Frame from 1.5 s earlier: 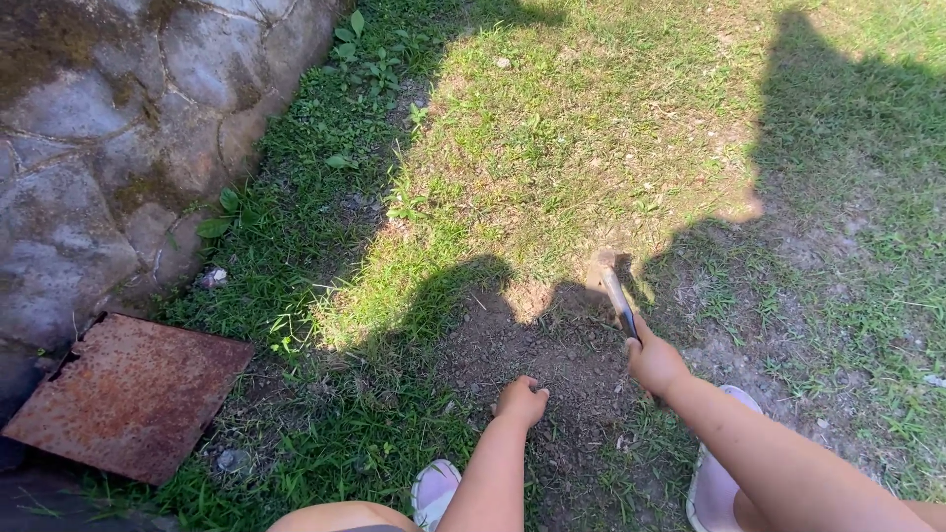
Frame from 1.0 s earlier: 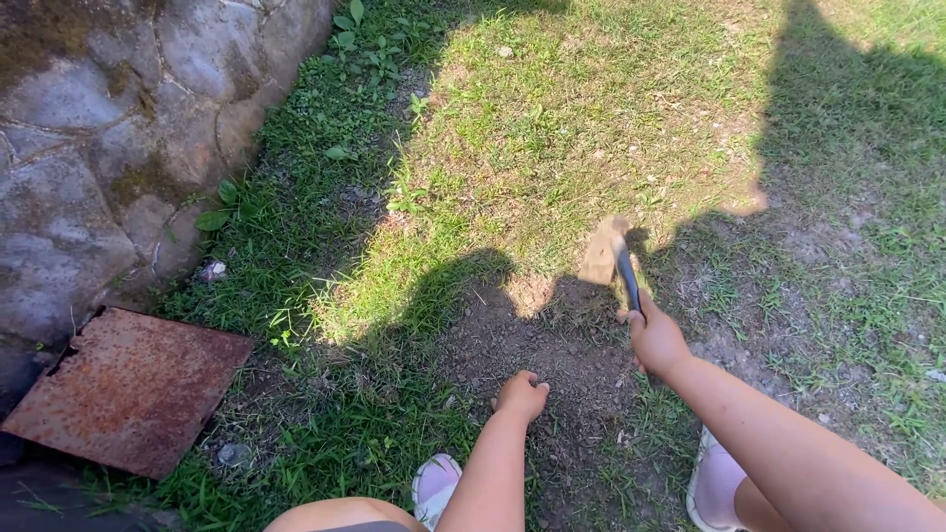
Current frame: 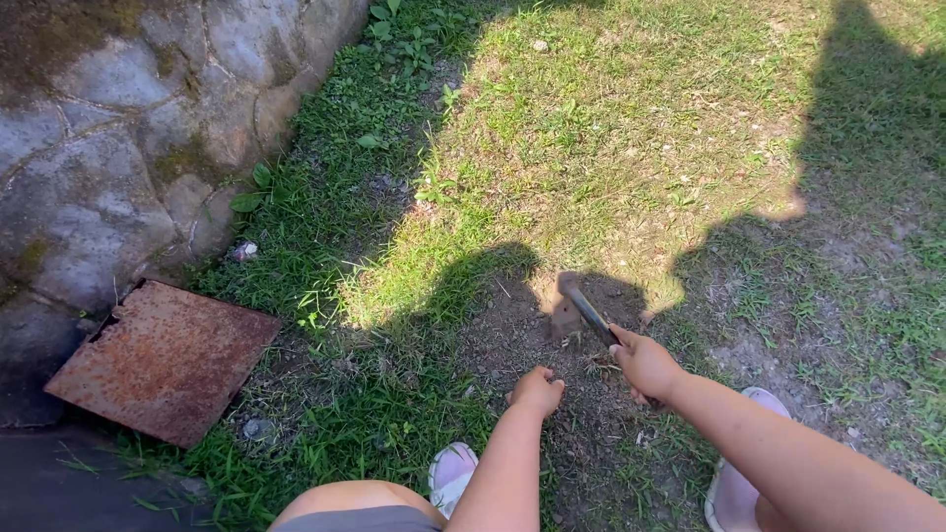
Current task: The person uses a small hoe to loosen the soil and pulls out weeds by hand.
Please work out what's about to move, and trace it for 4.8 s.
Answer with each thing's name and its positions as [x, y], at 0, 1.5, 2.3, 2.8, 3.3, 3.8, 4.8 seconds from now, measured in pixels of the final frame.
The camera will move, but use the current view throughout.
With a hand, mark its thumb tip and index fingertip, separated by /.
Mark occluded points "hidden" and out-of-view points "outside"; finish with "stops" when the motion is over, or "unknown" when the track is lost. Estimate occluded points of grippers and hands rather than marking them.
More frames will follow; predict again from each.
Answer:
small hand hoe: [588, 313] [606, 311] [630, 292] [614, 326] [639, 323] [683, 249] [687, 330]
right hand: [612, 353]/[611, 326] [631, 356]/[629, 325] [649, 339]/[649, 305] [637, 373]/[637, 341] [642, 369]/[652, 338] [685, 311]/[702, 276] [694, 378]/[703, 348]

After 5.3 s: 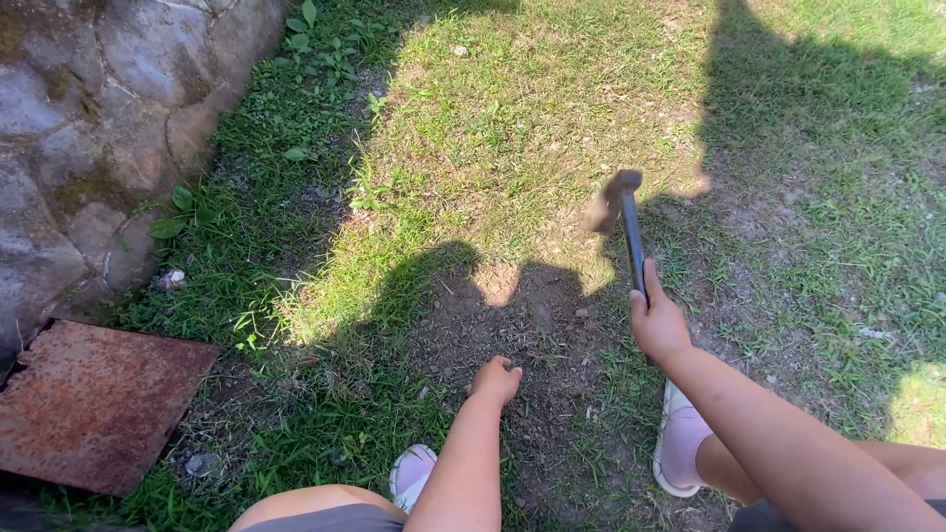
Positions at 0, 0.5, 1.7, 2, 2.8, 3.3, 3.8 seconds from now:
small hand hoe: [633, 241] [634, 272] [623, 306] [650, 242] [618, 324] [595, 271] [585, 272]
right hand: [633, 297]/[650, 261] [640, 313]/[652, 285] [630, 340]/[639, 316] [649, 286]/[665, 258] [626, 355]/[635, 331] [604, 319]/[613, 287] [592, 309]/[598, 281]

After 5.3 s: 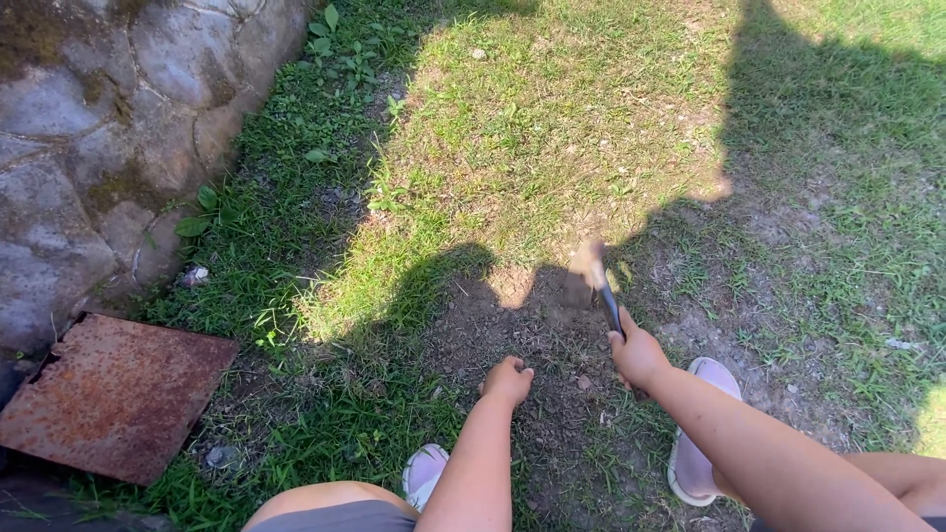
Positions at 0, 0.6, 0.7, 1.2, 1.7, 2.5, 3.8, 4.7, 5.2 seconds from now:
small hand hoe: [606, 294] [626, 284] [637, 287] [580, 314] [599, 321] [644, 287] stops
left hand: [530, 371]/[520, 364] [524, 376]/[514, 368] [520, 377]/[511, 369] [520, 373]/[513, 366] [520, 373]/[512, 364] [537, 344]/[532, 312] [521, 365]/[521, 359] [539, 388]/[529, 370] [515, 388]/[501, 369]
right hand: [608, 338]/[617, 309] [636, 325]/[645, 297] [640, 325]/[649, 298] [601, 359]/[603, 325] [618, 358]/[620, 330] [659, 310]/[654, 290] stops

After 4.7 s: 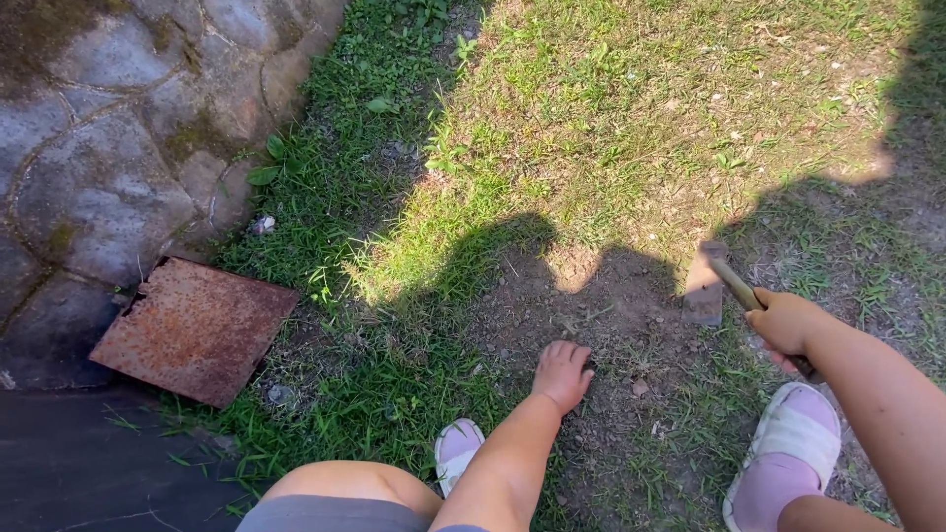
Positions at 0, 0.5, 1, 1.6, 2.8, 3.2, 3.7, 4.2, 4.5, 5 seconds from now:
clump of weeds: [576, 328] [576, 328] [565, 310] [615, 354] [652, 358] [603, 297] [598, 299] [589, 342] [554, 312] [629, 278]
left hand: [592, 375]/[586, 355] [566, 372]/[554, 350] [570, 323]/[560, 297] [613, 373]/[617, 358] [631, 396]/[648, 384] [596, 312]/[592, 303] [598, 330]/[606, 324] [587, 382]/[583, 352] [558, 322]/[549, 312] [629, 315]/[638, 304]

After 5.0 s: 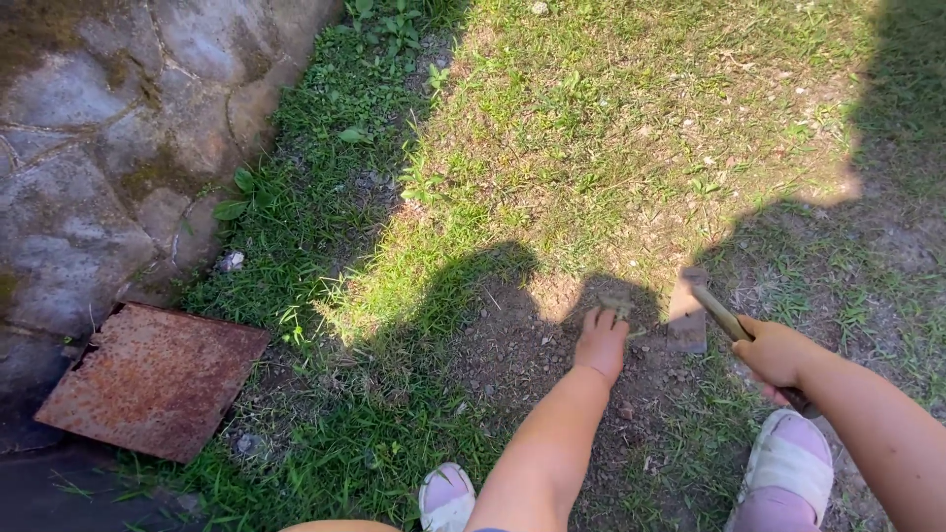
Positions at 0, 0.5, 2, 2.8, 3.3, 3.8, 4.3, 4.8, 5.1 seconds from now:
small hand hoe: [721, 315] [718, 314] [751, 342] [738, 420] [773, 369] [888, 287] [805, 382] [809, 415] [900, 349]
clump of weeds: [615, 309] [569, 323] hidden hidden hidden hidden hidden hidden hidden
left hand: [615, 340]/[624, 329] [563, 349]/[573, 337] [599, 432]/[586, 412] [575, 386]/[570, 375] [577, 387]/[569, 376] [596, 394]/[587, 379] [599, 401]/[592, 386] stops
right hand: [739, 347]/[732, 321] [732, 344]/[727, 325] [756, 391]/[773, 353] [760, 464]/[761, 415] [768, 418]/[795, 372] [852, 363]/[899, 322] [803, 422]/[822, 386] [808, 452]/[827, 418] [868, 398]/[915, 367]

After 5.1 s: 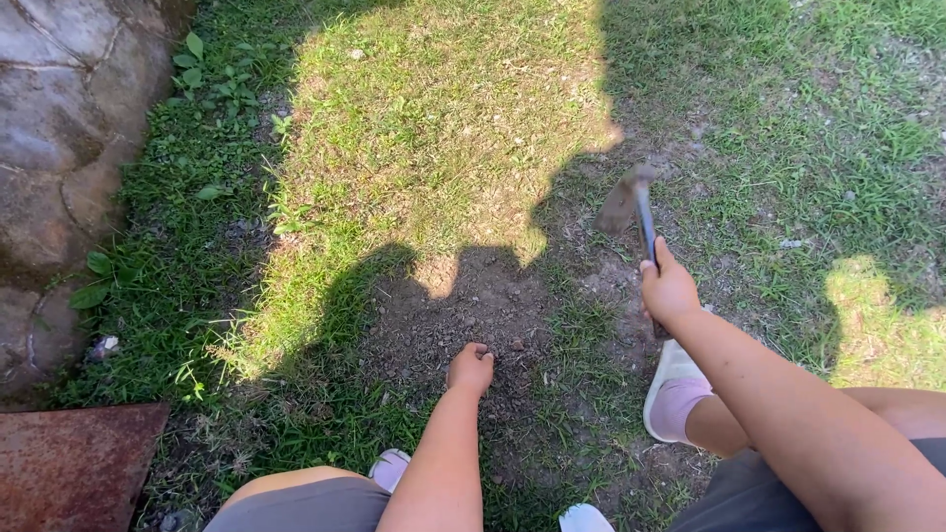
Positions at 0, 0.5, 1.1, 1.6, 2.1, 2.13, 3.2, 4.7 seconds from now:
small hand hoe: [646, 228] [627, 287] [621, 301] [625, 293] [673, 207] [681, 199] [621, 319] [611, 257]
right hand: [642, 266]/[659, 237] [631, 311]/[639, 288] [627, 324]/[633, 300] [626, 327]/[644, 296] [663, 247]/[680, 222] [665, 247]/[685, 220] [625, 341]/[628, 328] [617, 287]/[626, 261]

